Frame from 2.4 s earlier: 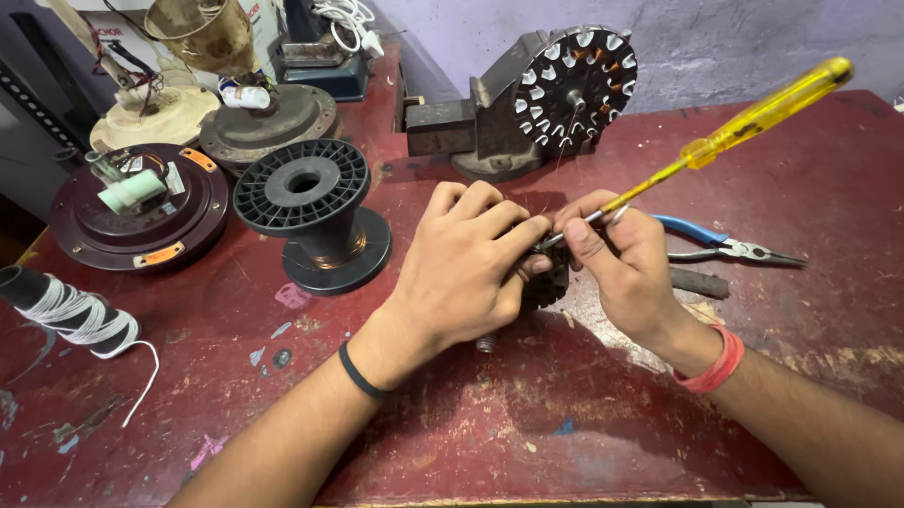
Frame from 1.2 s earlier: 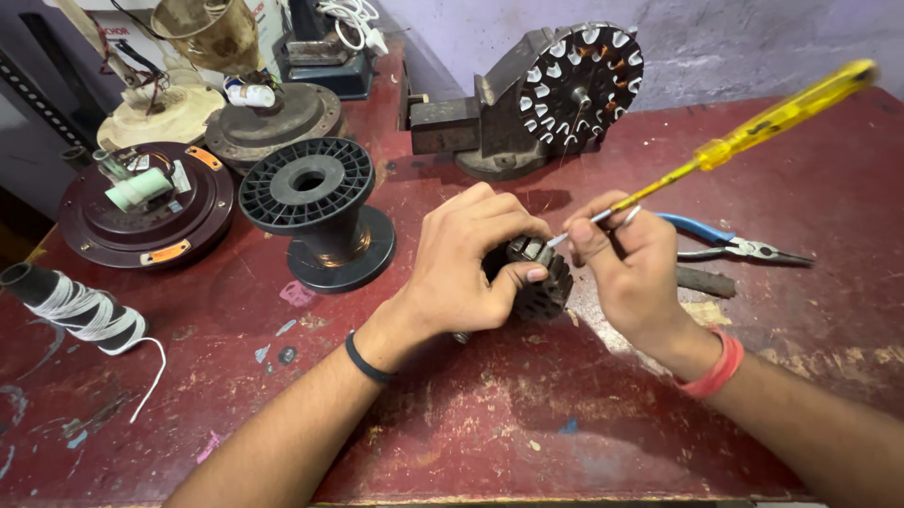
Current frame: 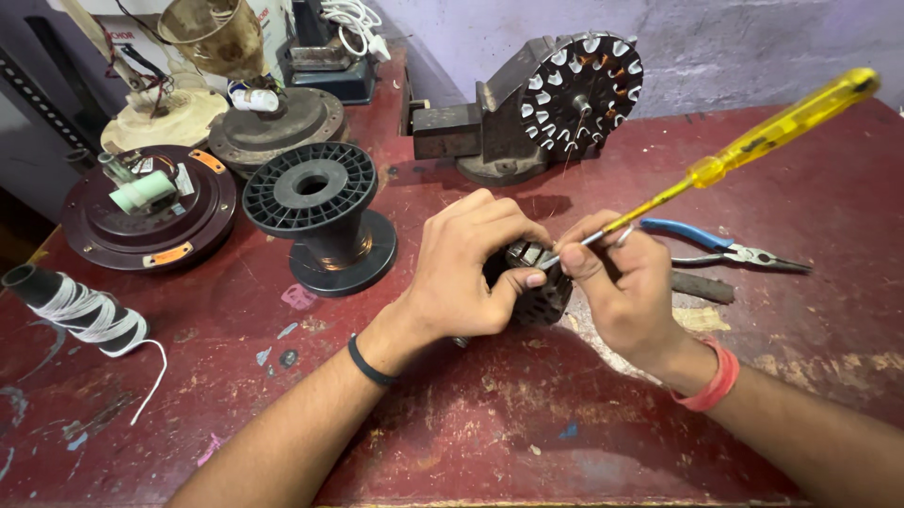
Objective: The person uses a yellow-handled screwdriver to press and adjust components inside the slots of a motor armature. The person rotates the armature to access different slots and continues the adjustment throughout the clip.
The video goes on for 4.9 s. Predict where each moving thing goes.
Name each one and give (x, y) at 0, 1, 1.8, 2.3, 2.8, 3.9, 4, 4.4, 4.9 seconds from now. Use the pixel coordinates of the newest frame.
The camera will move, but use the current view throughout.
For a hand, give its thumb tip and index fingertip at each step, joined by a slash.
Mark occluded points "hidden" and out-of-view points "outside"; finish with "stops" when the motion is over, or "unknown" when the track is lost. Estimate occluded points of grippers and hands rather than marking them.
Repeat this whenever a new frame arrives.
yellow-handled screwdriver: (706, 172) (703, 175) (696, 169) (630, 186) (645, 185) (636, 180) (632, 179) (618, 177) (677, 153)
left hand: (538, 280)/(536, 245) (540, 275)/(534, 244) (520, 242)/(519, 225) (525, 248)/(529, 230) (524, 274)/(535, 234) (539, 283)/(541, 236) (540, 285)/(543, 236) (550, 295)/(558, 241) (562, 297)/(562, 245)
right hand: (566, 242)/(562, 249) (567, 244)/(560, 250) (595, 218)/(572, 226) (561, 230)/(544, 241) (569, 229)/(568, 228) (603, 192)/(590, 217) (596, 201)/(573, 222) (580, 217)/(563, 226) (598, 216)/(595, 233)

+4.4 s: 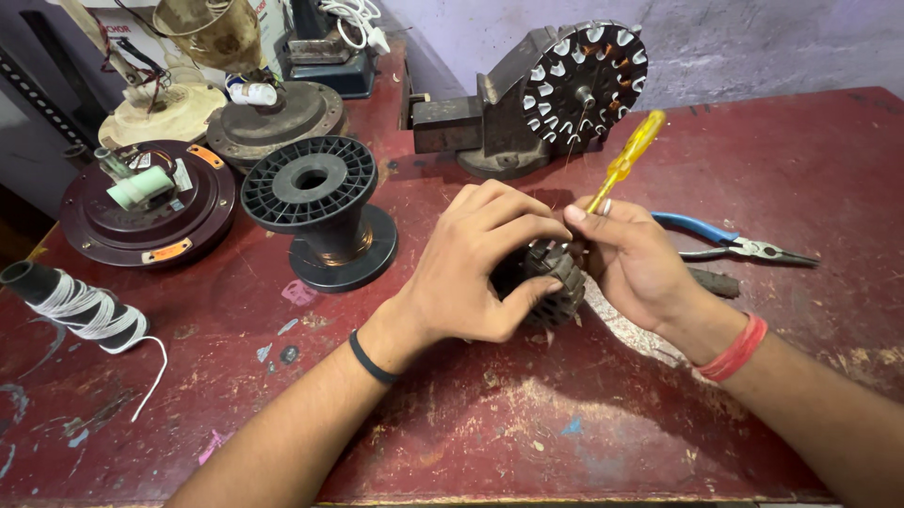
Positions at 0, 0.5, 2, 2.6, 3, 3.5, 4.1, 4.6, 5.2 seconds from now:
yellow-handled screwdriver: (620, 168) (681, 143) (757, 147) (724, 140) (632, 138) (724, 137) (715, 141) (690, 148) (817, 277)
slotted metal motor armature with shaft: (541, 279) (543, 280) (537, 271) (538, 274) (541, 276) (532, 269) (532, 272) (544, 268) (567, 353)
left hand: (551, 290)/(559, 235) (563, 292)/(563, 239) (565, 275)/(544, 215) (566, 281)/(553, 217) (564, 293)/(561, 230) (557, 272)/(537, 217) (558, 277)/(540, 219) (571, 284)/(548, 212) (589, 390)/(569, 290)
right hand: (581, 210)/(564, 220) (600, 209)/(597, 226) (626, 192)/(614, 212) (600, 200)/(599, 226) (598, 193)/(597, 231) (647, 169)/(621, 198) (610, 196)/(595, 218) (633, 193)/(607, 225) (694, 334)/(657, 337)

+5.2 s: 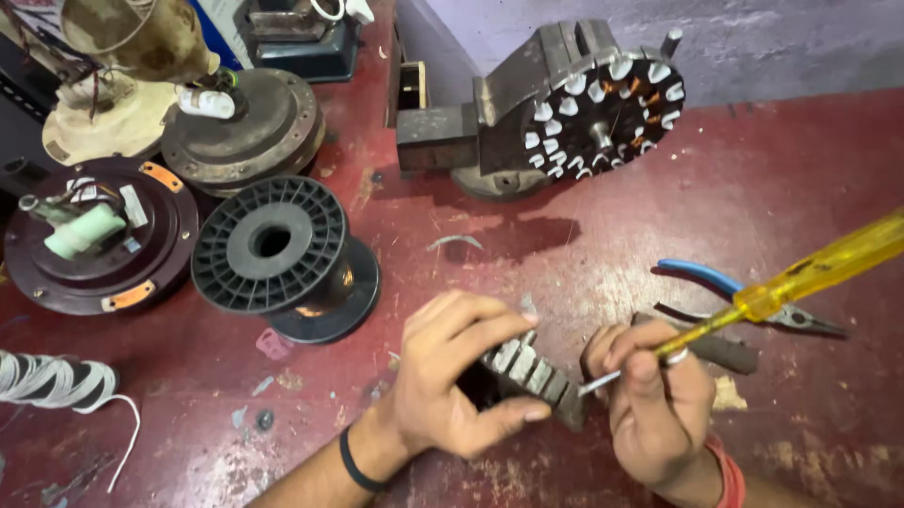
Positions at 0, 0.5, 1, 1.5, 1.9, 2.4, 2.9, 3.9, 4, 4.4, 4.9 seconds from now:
yellow-handled screwdriver: (756, 302) (747, 234) (675, 168) (661, 168) (663, 163) (689, 172) (688, 176) (649, 153) (643, 153) (630, 156) (684, 170)
slotted metal motor armature with shaft: (525, 381) (518, 333) (509, 297) (509, 293) (504, 290) (501, 296) (503, 294) (505, 297) (505, 297) (504, 297) (503, 284)
left hand: (547, 417)/(526, 320) (533, 341)/(510, 264) (517, 270)/(504, 230) (514, 274)/(501, 231) (499, 256)/(492, 229) (505, 283)/(506, 247) (511, 277)/(509, 242) (512, 291)/(514, 249) (511, 291)/(513, 246) (514, 289)/(513, 246) (511, 274)/(503, 226)
right hand: (647, 359)/(617, 361) (625, 284)/(607, 301) (582, 219)/(569, 245) (578, 222)/(568, 249) (581, 218)/(559, 247) (586, 221)/(564, 240) (576, 225)/(560, 237) (563, 207)/(557, 231) (560, 209)/(552, 230) (553, 218)/(544, 241) (568, 219)/(560, 235)

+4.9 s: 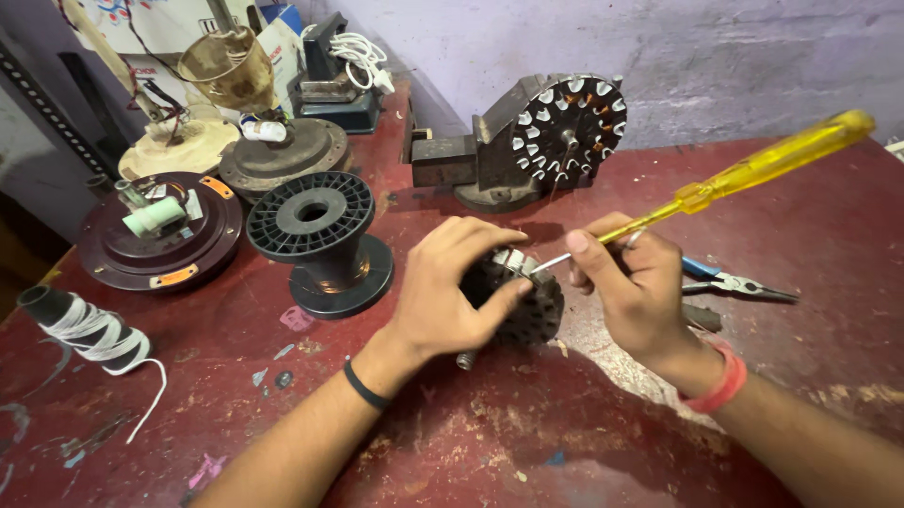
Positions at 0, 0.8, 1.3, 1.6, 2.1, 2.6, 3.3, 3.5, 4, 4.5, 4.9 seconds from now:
yellow-handled screwdriver: (694, 198) (719, 215) (694, 199) (619, 174) (667, 172) (702, 201) (724, 242) (706, 250) (708, 213) (741, 238) (703, 188)
left hand: (524, 287)/(518, 241) (535, 291)/(518, 247) (540, 302)/(522, 249) (538, 311)/(528, 250) (538, 310)/(525, 250) (542, 299)/(524, 242) (536, 278)/(520, 235) (532, 290)/(524, 255) (553, 296)/(552, 246) (540, 297)/(533, 271) (540, 309)/(547, 283)
right hand: (581, 238)/(572, 253) (598, 244)/(585, 257) (589, 238)/(580, 260) (577, 225)/(567, 253) (581, 235)/(579, 262) (597, 235)/(587, 255) (597, 243)/(588, 249) (584, 250)/(579, 257) (604, 231)/(593, 247) (626, 239)/(602, 252) (608, 228)/(591, 258)

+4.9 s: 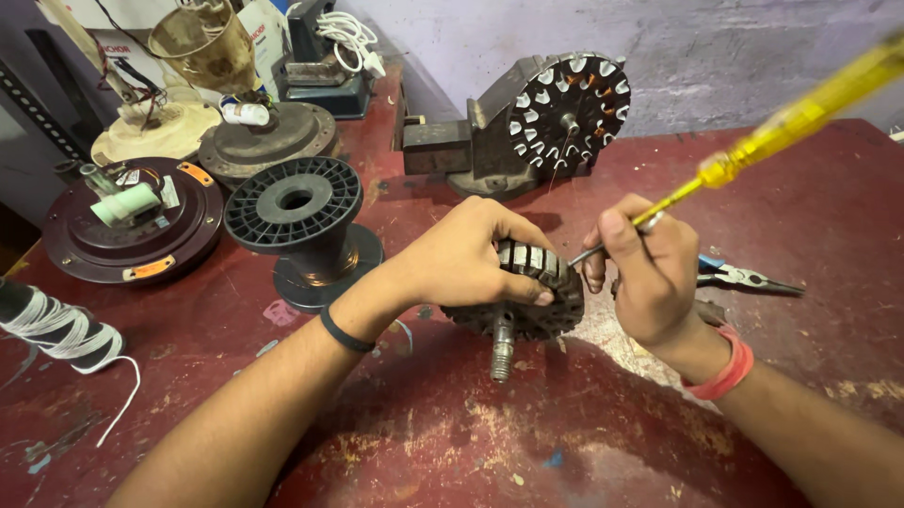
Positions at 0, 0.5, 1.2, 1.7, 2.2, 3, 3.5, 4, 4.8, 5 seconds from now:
yellow-handled screwdriver: (716, 171) (664, 151) (611, 171) (718, 161) (756, 189) (741, 194) (727, 169) (715, 162) (623, 166) (594, 176)
left hand: (543, 301)/(549, 274) (542, 298)/(546, 271) (543, 301)/(547, 273) (538, 297)/(540, 269) (551, 289)/(558, 252) (554, 297)/(558, 266) stops
right hand: (615, 215)/(595, 247) (605, 206)/(588, 246) (594, 205)/(580, 245) (652, 179)/(622, 211) (643, 221)/(612, 238) (616, 238)/(596, 249) (610, 216)/(596, 241) (608, 214)/(594, 248) (587, 205)/(576, 241) (575, 209)/(572, 246)

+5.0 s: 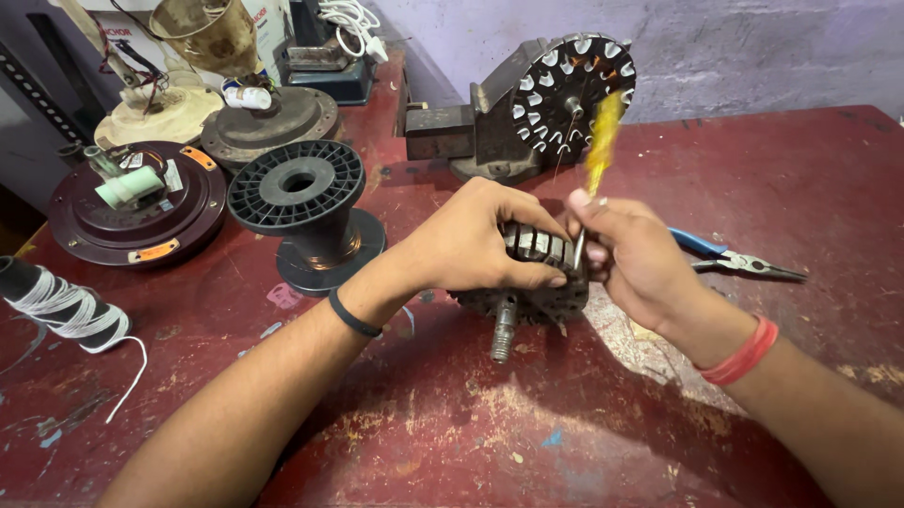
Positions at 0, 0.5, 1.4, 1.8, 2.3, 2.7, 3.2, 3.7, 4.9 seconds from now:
yellow-handled screwdriver: (599, 159) (736, 154) (708, 143) (675, 140) (721, 135) (805, 172) (722, 208) (749, 185) (722, 195)
slotted metal motor armature with shaft: (523, 277) (528, 277) (529, 280) (528, 278) (526, 278) (532, 276) (495, 281) stops
left hand: (555, 282)/(562, 248) (559, 284)/(564, 243) (556, 290)/(565, 254) (559, 284)/(561, 251) (560, 279)/(567, 238) (563, 278)/(560, 235) (526, 282)/(523, 238) (533, 295)/(536, 253) (548, 285)/(544, 249)
right hand: (580, 194)/(576, 231) (633, 210)/(612, 233) (600, 209)/(593, 238) (612, 183)/(594, 219) (621, 199)/(607, 224) (670, 182)/(637, 200) (605, 209)/(584, 203) (604, 218)/(620, 205) (578, 231)/(588, 231)

